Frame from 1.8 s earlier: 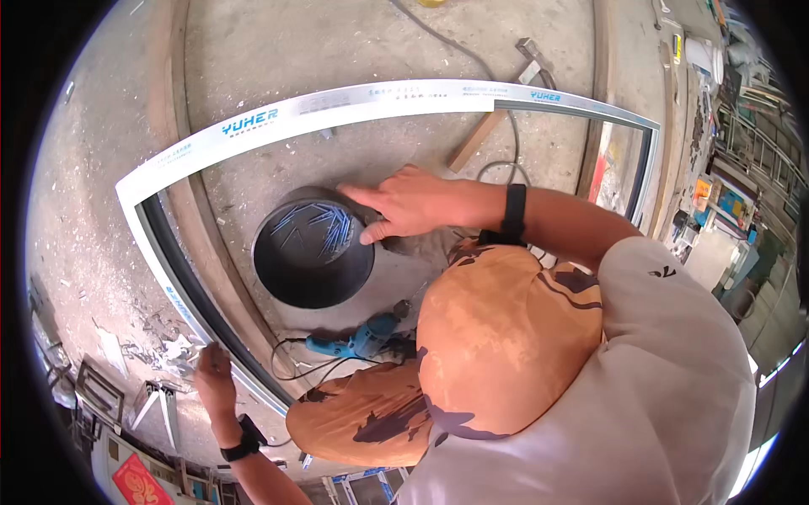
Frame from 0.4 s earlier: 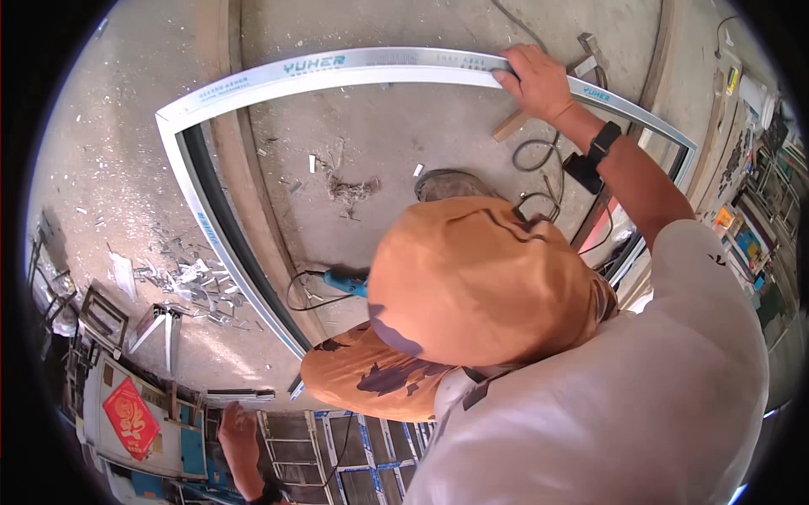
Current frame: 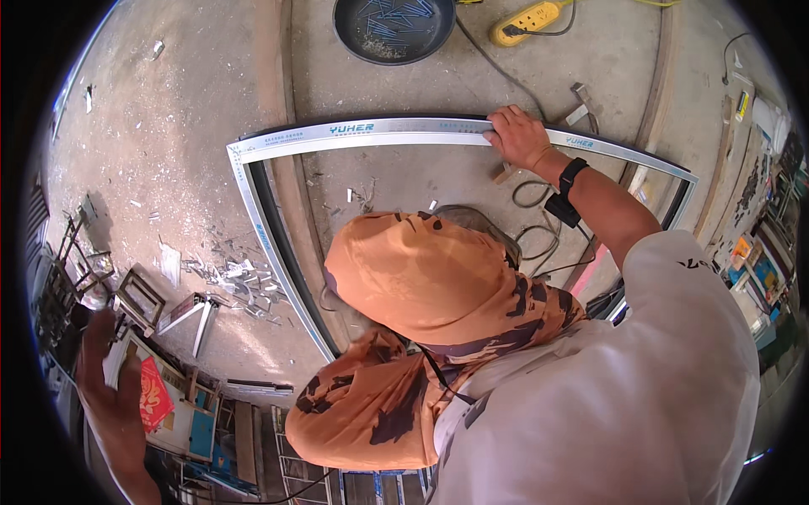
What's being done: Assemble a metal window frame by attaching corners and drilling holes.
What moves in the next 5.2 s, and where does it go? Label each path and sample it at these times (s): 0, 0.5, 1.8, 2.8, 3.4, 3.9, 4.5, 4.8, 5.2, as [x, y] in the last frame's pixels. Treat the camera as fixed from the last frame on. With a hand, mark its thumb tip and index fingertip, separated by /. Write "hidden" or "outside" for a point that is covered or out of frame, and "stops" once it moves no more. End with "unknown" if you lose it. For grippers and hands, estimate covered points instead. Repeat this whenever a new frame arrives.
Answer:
wooden-handled hammer: [559, 126] [559, 126] [567, 154] [563, 241] [572, 237] [573, 244] [579, 295] [594, 326] [581, 343]
small metal jig with pins: hidden hidden hidden [505, 313] [505, 313] [505, 313] [505, 313] [505, 313] [527, 307]
left hand: [128, 365]/[105, 315] [336, 68]/[361, 22] [523, 180]/[549, 131] [515, 175]/[537, 127] [514, 179]/[544, 131] [508, 178]/[540, 127] [532, 154]/[559, 121] [567, 157]/[576, 127] [578, 147]/[592, 115]
right hand: [486, 136]/[493, 122] [488, 128]/[495, 110] [565, 208]/[582, 202] [529, 274]/[539, 273] [538, 271]/[561, 258] [542, 276]/[566, 260] [539, 293]/[556, 286] [566, 326]/[582, 320] [491, 308]/[511, 307]

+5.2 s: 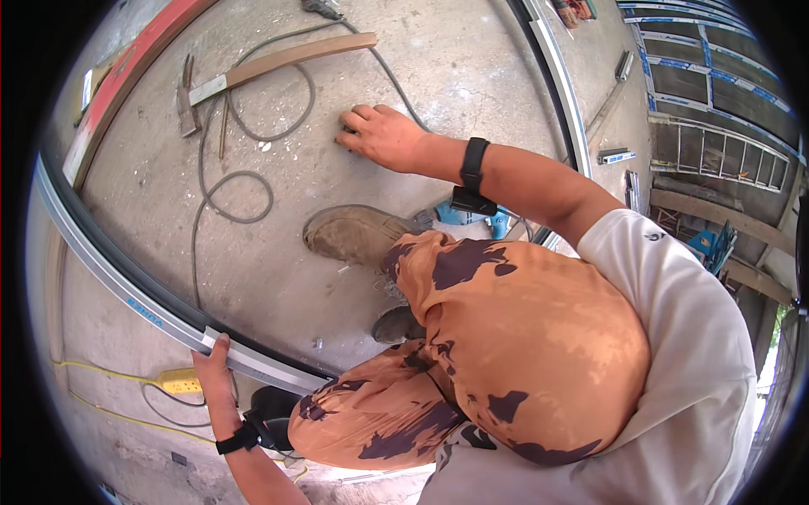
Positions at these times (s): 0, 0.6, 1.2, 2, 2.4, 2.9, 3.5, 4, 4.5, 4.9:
wooden-handled hammer: [263, 66] [263, 66] [263, 66] [263, 66] [263, 66] [263, 66] [263, 66] [297, 74] [312, 109] outside
small metal jig with pins: [309, 182] [227, 318] [247, 317] [230, 306] [234, 304] [202, 299] [210, 307] [209, 310] [220, 320] [211, 310]
left hand: [220, 339]/[202, 331] [255, 338]/[226, 305] [240, 344]/[227, 327] [217, 332]/[204, 316] [218, 330]/[218, 316] [238, 328]/[196, 340] [220, 311]/[195, 308] [213, 308]/[198, 308] [228, 327]/[201, 315] [222, 317]/[196, 306]
right hand: [365, 151]/[342, 135] [239, 320]/[165, 311] [244, 325]/[230, 303] [238, 320]/[214, 303] [241, 321]/[226, 305] [206, 312]/[201, 292] [211, 327]/[199, 296] [246, 104]/[232, 79] [259, 106]/[255, 81] [420, 4]/outside

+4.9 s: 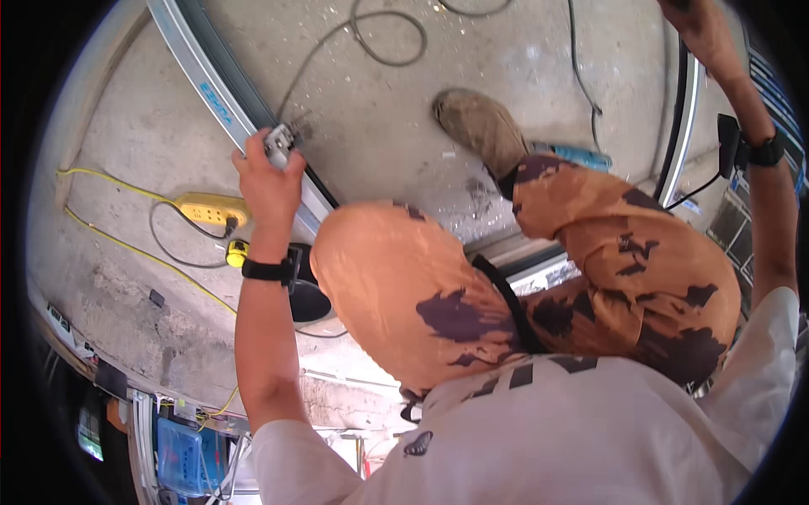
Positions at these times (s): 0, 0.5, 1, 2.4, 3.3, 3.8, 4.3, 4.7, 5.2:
wooden-handled hammer: [680, 6] [761, 163] [759, 357] [387, 176] [450, 148] [382, 177] [382, 172] [472, 129] [523, 129]
small metal jig with pins: [278, 144] [276, 136] [286, 117] [262, 148] [264, 147] [263, 150] [264, 149] [271, 150] [253, 78]
left hand: [289, 156]/[264, 133] [288, 152]/[262, 128] [288, 143]/[261, 120] [287, 154]/[257, 136] [286, 158]/[256, 138] [287, 158]/[259, 139] [284, 165]/[257, 146] [288, 160]/[264, 140] [262, 91]/[245, 74]
right hand: [660, 2]/outside [691, 358]/[696, 351] [790, 263]/[764, 235] [348, 143]/[356, 150] [437, 90]/[437, 99] [351, 156]/[361, 156] [365, 136]/[373, 144] [427, 73]/[431, 88] [457, 66]/[455, 83]

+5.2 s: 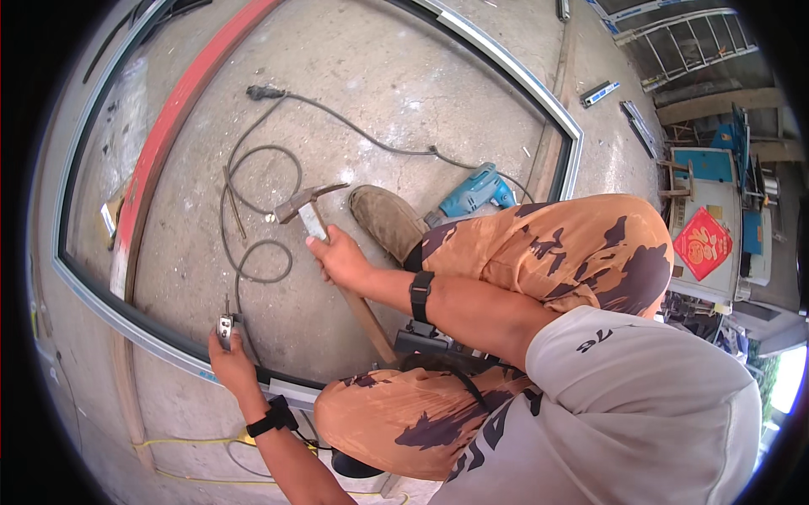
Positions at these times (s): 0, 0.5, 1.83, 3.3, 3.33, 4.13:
wooden-handled hammer: [339, 265] [302, 233] outside [426, 40] [412, 46] [361, 107]
small metal jig with pins: hidden [511, 58] [511, 58] [511, 58] [511, 58] [512, 19]
left hand: [236, 334]/[219, 329] [252, 361]/[229, 353] unknown
right hand: [309, 238]/[322, 245] [274, 211]/[291, 221] outside [455, 54]/[442, 60] [443, 61]/[431, 67] [372, 103]/[371, 141]

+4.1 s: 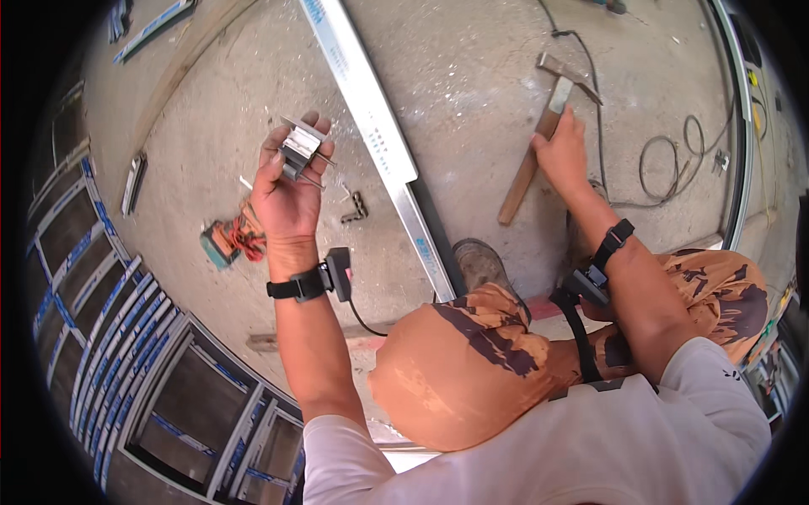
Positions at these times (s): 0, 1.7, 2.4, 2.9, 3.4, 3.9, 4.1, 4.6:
small metal jig with pins: [301, 146] [420, 207] [404, 180] [395, 195] [398, 199] [385, 212] [385, 214] [369, 192]
left hand: [280, 152]/[291, 123] [406, 217]/[386, 196] [403, 209]/[383, 167] [401, 196]/[399, 163] [410, 204]/[403, 177] [394, 223]/[383, 192] [393, 226]/[382, 198] [377, 199]/[378, 168]
right hand: [537, 133]/[571, 105] [432, 223]/[422, 189] [416, 214]/[426, 178] [426, 217]/[418, 178] [425, 217]/[409, 180] [521, 130]/[554, 107] [522, 136]/[552, 114] [513, 136]/[518, 100]

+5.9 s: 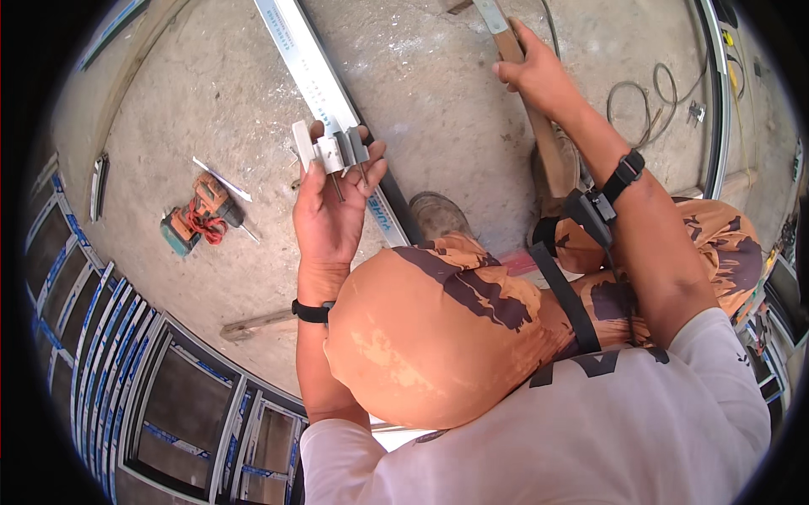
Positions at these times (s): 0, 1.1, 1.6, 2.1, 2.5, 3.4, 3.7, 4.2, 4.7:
wooden-handled hammer: [525, 78] [506, 77] [506, 77] [506, 77] [506, 77] [506, 77] [506, 77] [506, 77] [501, 102]
small metal jig with pins: [332, 150] [381, 129] [357, 140] [353, 117] [339, 120] [346, 111] [347, 114] [344, 115] [339, 114]
left hand: [314, 157]/[327, 123] [358, 175]/[314, 149] [358, 157]/[330, 143] [358, 134]/[345, 102] [344, 130]/[320, 85] [340, 125]/[342, 82] [349, 128]/[332, 57] [340, 120]/[338, 81] [338, 122]/[337, 82]
right hand: [491, 68]/[503, 33] [404, 144]/[384, 106] [394, 138]/[365, 123] [372, 125]/[376, 84] [348, 125]/[359, 108] [364, 130]/[382, 75] [369, 131]/[383, 73] [454, 78]/[487, 37] [483, 107]/[496, 86]

